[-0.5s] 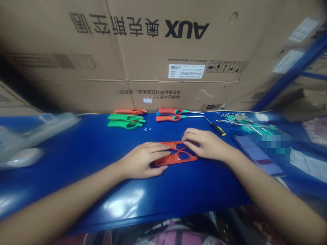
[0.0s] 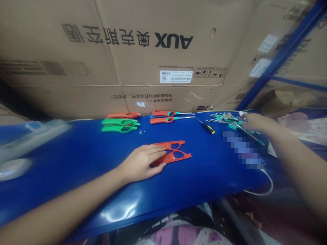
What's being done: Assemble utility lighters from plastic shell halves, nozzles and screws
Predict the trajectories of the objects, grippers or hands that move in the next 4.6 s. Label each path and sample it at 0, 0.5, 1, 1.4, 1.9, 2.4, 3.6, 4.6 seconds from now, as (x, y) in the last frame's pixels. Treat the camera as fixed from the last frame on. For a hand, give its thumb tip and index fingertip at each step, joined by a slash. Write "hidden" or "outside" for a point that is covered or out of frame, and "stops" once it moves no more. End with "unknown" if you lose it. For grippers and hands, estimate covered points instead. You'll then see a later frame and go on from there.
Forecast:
metal lighter nozzle assembly with wires and teal tip: hidden hidden (238, 108) (207, 108) (181, 133) (178, 142) (178, 143) (177, 146)
left hand: (164, 164)/(169, 155) (164, 164)/(169, 156) (163, 163)/(169, 156) (164, 143)/(163, 126) (161, 142)/(164, 151) (155, 137)/(153, 151) (159, 147)/(156, 157) (157, 148)/(156, 155)
right hand: (242, 122)/(240, 120) (242, 122)/(244, 122) (234, 110)/(233, 107) (209, 112)/(207, 110) (182, 136)/(181, 135) (183, 142)/(181, 142) (178, 147)/(171, 139) (176, 149)/(176, 148)

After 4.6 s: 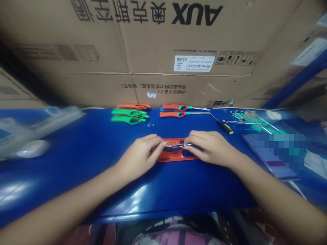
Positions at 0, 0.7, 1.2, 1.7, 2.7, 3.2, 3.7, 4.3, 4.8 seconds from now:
metal lighter nozzle assembly with wires and teal tip: (188, 144) (187, 145) (186, 144) (187, 144) (187, 143) (180, 154) (181, 150) (183, 149) (184, 146)
left hand: (164, 144)/(163, 152) (166, 145)/(160, 157) (167, 147)/(166, 155) (168, 151)/(168, 155) (171, 150)/(174, 153) (178, 155)/(178, 166) (177, 153)/(178, 152) (174, 153)/(174, 150) (172, 152)/(173, 150)
right hand: (186, 147)/(186, 146) (187, 146)/(187, 145) (183, 146)/(188, 146) (183, 146)/(192, 149) (188, 147)/(186, 144) (181, 155)/(180, 155) (184, 152)/(180, 152) (184, 151)/(179, 150) (187, 147)/(182, 146)

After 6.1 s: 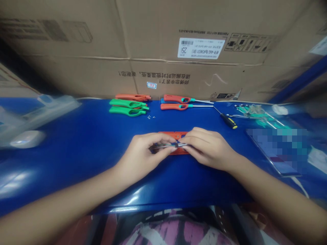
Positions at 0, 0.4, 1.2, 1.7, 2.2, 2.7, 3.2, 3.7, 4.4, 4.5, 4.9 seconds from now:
metal lighter nozzle assembly with wires and teal tip: (182, 144) (182, 144) (180, 149) (178, 156) (180, 154) (179, 147) (182, 145) (186, 143) (196, 147) (198, 147) (202, 151)
left hand: (175, 148)/(177, 145) (174, 148)/(176, 146) (174, 152)/(178, 151) (178, 159)/(179, 159) (179, 156)/(178, 157) (180, 159)/(179, 152) (175, 162)/(181, 140) (169, 149)/(177, 143) (175, 148)/(178, 145) (177, 148)/(181, 145) (179, 152)/(188, 149)
right hand: (185, 147)/(180, 145) (185, 148)/(179, 143) (184, 151)/(180, 149) (185, 154)/(180, 155) (186, 154)/(181, 151) (185, 147)/(182, 147) (187, 145)/(182, 145) (191, 144)/(183, 145) (200, 148)/(195, 148) (203, 148)/(197, 149) (207, 150)/(206, 152)

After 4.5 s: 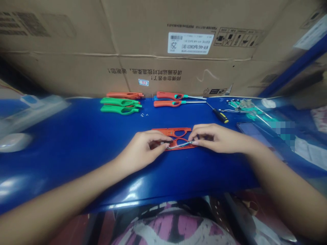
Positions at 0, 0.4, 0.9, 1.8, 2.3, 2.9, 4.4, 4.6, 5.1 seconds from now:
left hand: (169, 144)/(174, 141) (172, 147)/(181, 144) (171, 147)/(179, 144) (171, 144)/(174, 142) (170, 143)/(174, 141) (171, 144)/(173, 143) (168, 151)/(176, 149) stops
right hand: (194, 143)/(190, 144) (198, 145)/(198, 147) (198, 146)/(195, 148) (186, 150)/(184, 148) (183, 148)/(185, 147) (185, 146)/(184, 147) (187, 154)/(191, 156) (184, 150)/(189, 152) (183, 147)/(185, 147)

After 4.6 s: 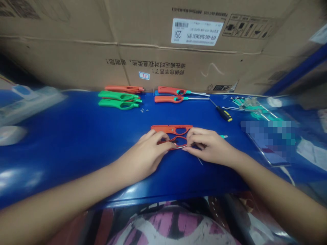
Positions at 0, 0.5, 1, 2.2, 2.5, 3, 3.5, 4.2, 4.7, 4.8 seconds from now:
metal lighter nozzle assembly with wires and teal tip: (189, 145) (191, 143) (190, 143) (188, 142) (189, 142) (196, 143) stops
small teal plastic trigger: hidden hidden hidden hidden hidden hidden hidden (199, 126) (192, 131) (191, 131)
left hand: (168, 150)/(178, 148) (166, 150)/(178, 148) (165, 149)/(179, 148) (170, 151)/(175, 147) (167, 149)/(173, 145) (164, 148)/(173, 142) (165, 148)/(175, 142) (164, 150)/(173, 140) stops
right hand: (185, 148)/(190, 151) (184, 145)/(186, 145) (188, 145)/(186, 147) (180, 138)/(180, 142) (179, 139)/(179, 141) (208, 115)/(204, 113) (252, 116)/(253, 116) (197, 124)/(200, 123) (195, 134)/(197, 132) (195, 134)/(197, 133)

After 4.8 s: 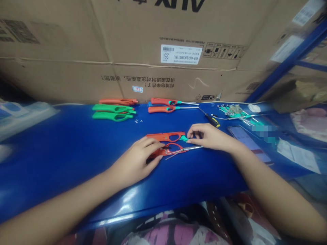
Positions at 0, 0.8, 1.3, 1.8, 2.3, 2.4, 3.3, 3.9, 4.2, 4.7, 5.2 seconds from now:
orange lighter shell half: (167, 150) (164, 155) (164, 157) (163, 157) (165, 153) (164, 153) (169, 150) stops
metal lighter nozzle assembly with wires and teal tip: (188, 148) (181, 152) (178, 155) (177, 156) (177, 157) (177, 156) (176, 156) (178, 154) stops
small teal plastic trigger: (184, 138) (173, 150) (170, 152) stops
left hand: (161, 156)/(168, 147) (161, 159)/(167, 151) (162, 160)/(166, 152) (162, 161)/(166, 152) (162, 161)/(173, 152) (160, 161)/(173, 154) (158, 165)/(171, 154) (159, 164)/(172, 157) (160, 164)/(172, 157) (161, 162)/(174, 155) (158, 166)/(170, 160)
right hand: (187, 142)/(189, 140) (186, 149)/(180, 151) (178, 153)/(178, 154) (179, 154)/(178, 157) (182, 156)/(178, 158) (179, 159)/(177, 158) (180, 157)/(178, 158) (180, 155)/(181, 152) (179, 153)/(180, 153) (179, 153)/(181, 153) (180, 152)/(181, 150)

